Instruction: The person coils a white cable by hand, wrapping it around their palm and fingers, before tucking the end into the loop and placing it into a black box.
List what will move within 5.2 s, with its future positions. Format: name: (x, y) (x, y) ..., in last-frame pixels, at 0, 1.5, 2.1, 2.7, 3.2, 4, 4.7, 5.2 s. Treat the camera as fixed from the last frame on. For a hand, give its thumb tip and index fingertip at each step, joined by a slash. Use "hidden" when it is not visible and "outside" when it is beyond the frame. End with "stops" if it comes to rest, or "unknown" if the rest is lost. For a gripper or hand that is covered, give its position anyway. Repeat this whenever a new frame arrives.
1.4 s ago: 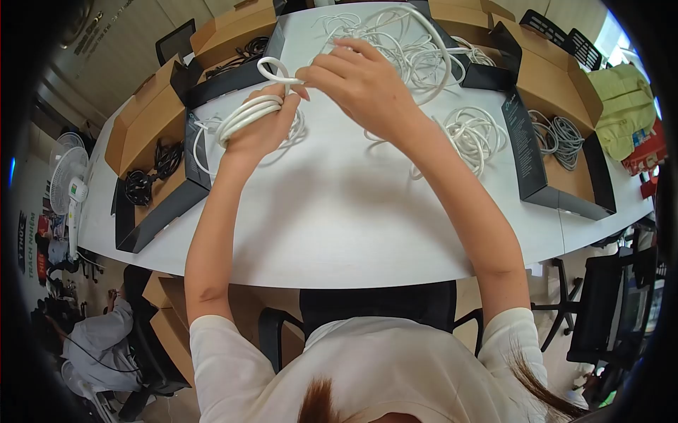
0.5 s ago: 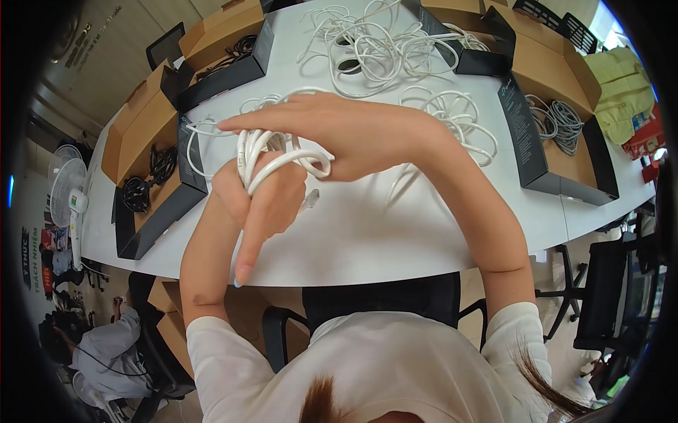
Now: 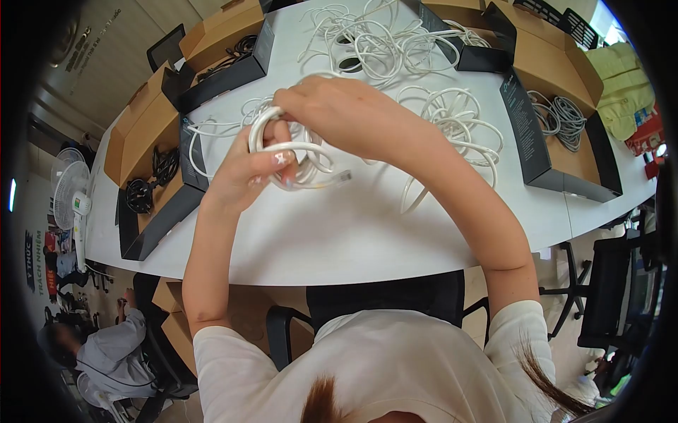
long white network cable: (291, 151) (310, 184) (323, 203) (310, 170) (274, 141) (303, 181) (318, 164) (329, 194)
left hand: (283, 151)/(295, 150) (269, 140)/(281, 175) (298, 158)/(310, 197) (280, 147)/(296, 178) (252, 149)/(264, 150) (266, 250)/(285, 206) (259, 158)/(297, 168) (343, 213)/(336, 169)
right hand: (300, 126)/(300, 112) (451, 96)/(433, 76) (346, 185)/(331, 167) (353, 186)/(341, 179) (362, 162)/(350, 194) (360, 139)/(344, 141) (333, 200)/(338, 186) (347, 213)/(365, 200)

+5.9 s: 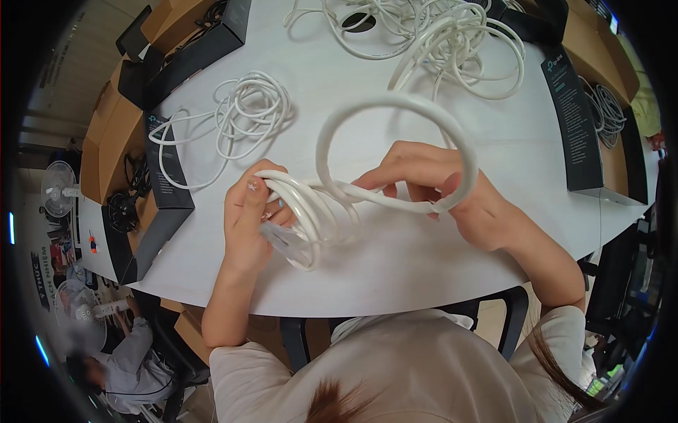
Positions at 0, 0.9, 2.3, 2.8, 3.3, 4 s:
long white network cable: (309, 209) (207, 158) (332, 241) (220, 249) (64, 95) (288, 230)
left hand: (249, 172)/(287, 188) (167, 147)/(192, 148) (318, 241)/(318, 267) (130, 263)/(159, 276) unknown
right hand: (427, 196)/(373, 181) (480, 79)/(475, 61) (347, 241)/(367, 207) (459, 14)/outside (362, 87)/(367, 69) (384, 137)/(417, 93)

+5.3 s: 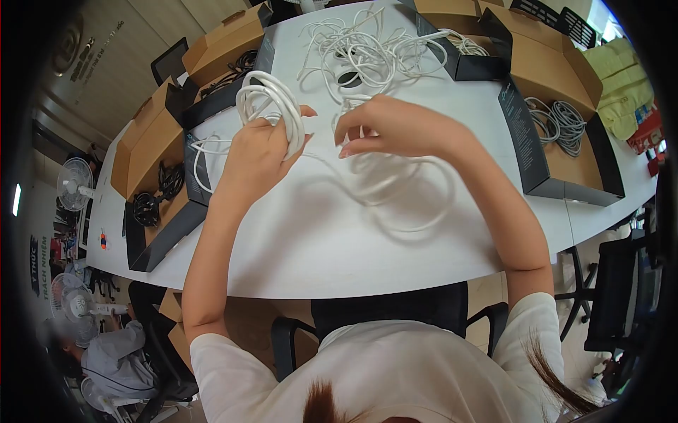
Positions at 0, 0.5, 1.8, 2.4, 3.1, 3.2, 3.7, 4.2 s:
long white network cable: (275, 106) (263, 117) (263, 84) (296, 125) (270, 108) (219, 80) (262, 94) (206, 143)
left hand: (308, 147)/(299, 122) (292, 142)/(284, 118) (193, 65)/(189, 78) (302, 109)/(305, 128) (185, 140)/(194, 106) (129, 94)/(134, 86) (319, 110)/(301, 97) (243, 142)/(237, 134)
right hand: (349, 150)/(350, 142) (328, 201)/(313, 190) (342, 127)/(337, 117) (339, 132)/(351, 121) (384, 83)/(369, 74) (374, 99)/(357, 95) (348, 117)/(346, 111) (413, 126)/(411, 108)

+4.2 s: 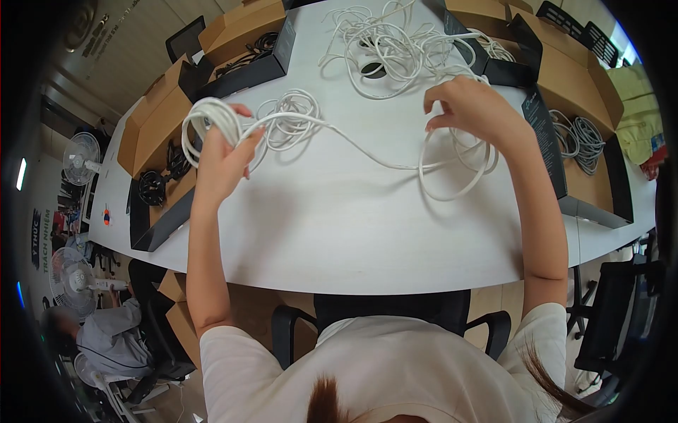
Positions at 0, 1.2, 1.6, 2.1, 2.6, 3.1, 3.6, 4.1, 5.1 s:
long white network cable: (220, 125) (376, 221) (373, 236) (181, 204) (337, 205) (306, 187) (316, 210) (361, 232) (397, 260)
left hand: (261, 127)/(255, 117) (378, 182)/(393, 210) (348, 221)/(372, 261) (203, 175)/(182, 176) (376, 255)/(366, 223) (331, 196)/(332, 187) (255, 178)/(270, 182) (302, 196)/(317, 208) (333, 210)/(349, 229)
right hand: (439, 126)/(439, 107) (408, 126)/(352, 115) (345, 215)/(331, 204) (354, 187)/(367, 174) (366, 185)/(378, 162) (441, 154)/(418, 69) (509, 70)/(510, 74) (464, 30)/(461, 27) (411, 108)/(395, 74)

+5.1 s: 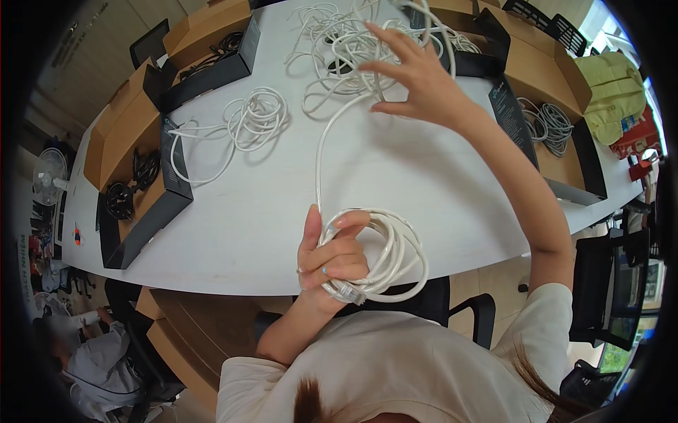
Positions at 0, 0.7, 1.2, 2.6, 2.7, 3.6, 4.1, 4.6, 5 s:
long white network cable: (381, 252) (242, 220) (345, 207) (277, 191) (284, 191) (233, 198) (164, 231) (206, 240) (263, 224)
left hand: (312, 206)/(331, 224) (270, 178)/(226, 168) (386, 241)/(381, 219) (199, 217)/(199, 182) (208, 212)/(211, 176) (172, 218)/(166, 197) (131, 248)/(126, 237) (156, 260)/(151, 235) (200, 252)/(202, 214)
right hand: (383, 100)/(367, 67) (359, 203)/(330, 199) (394, 123)/(394, 121) (472, 42)/(462, 35) (458, 48)/(446, 41) (364, 220)/(386, 200) (485, 62)/(501, 71) (488, 59)/(488, 51) (394, 142)/(391, 115)

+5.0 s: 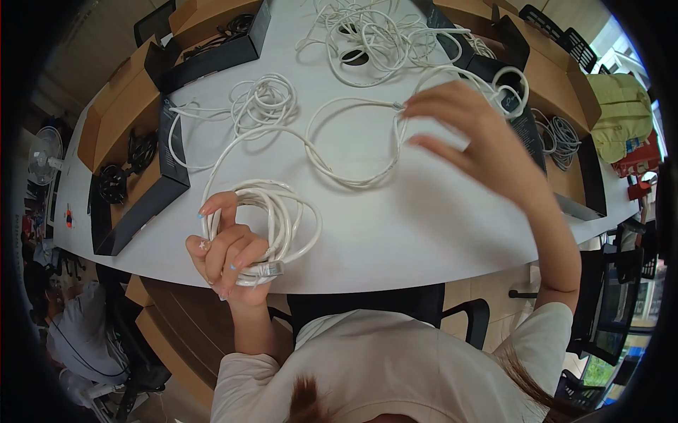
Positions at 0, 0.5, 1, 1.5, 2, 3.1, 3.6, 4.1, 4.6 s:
long white network cable: (270, 222) (256, 209) (226, 196) (251, 210) (323, 256) (288, 202) (297, 191) (281, 188) (284, 203)
left hand: (198, 250)/(203, 209) (188, 226)/(187, 194) (174, 195)/(176, 177) (190, 212)/(196, 184) (290, 329)/(326, 311) (361, 221)/(330, 180) (339, 193)/(330, 183) (269, 167)/(286, 167) (238, 170)/(256, 166)
right hand: (417, 144)/(417, 116) (397, 182)/(386, 175) (487, 153)/(479, 143) (498, 78)/(484, 67) (360, 103)/(358, 78) (358, 189)/(356, 194) (403, 173)/(392, 143) (425, 215)/(419, 211) (517, 72)/(500, 58)

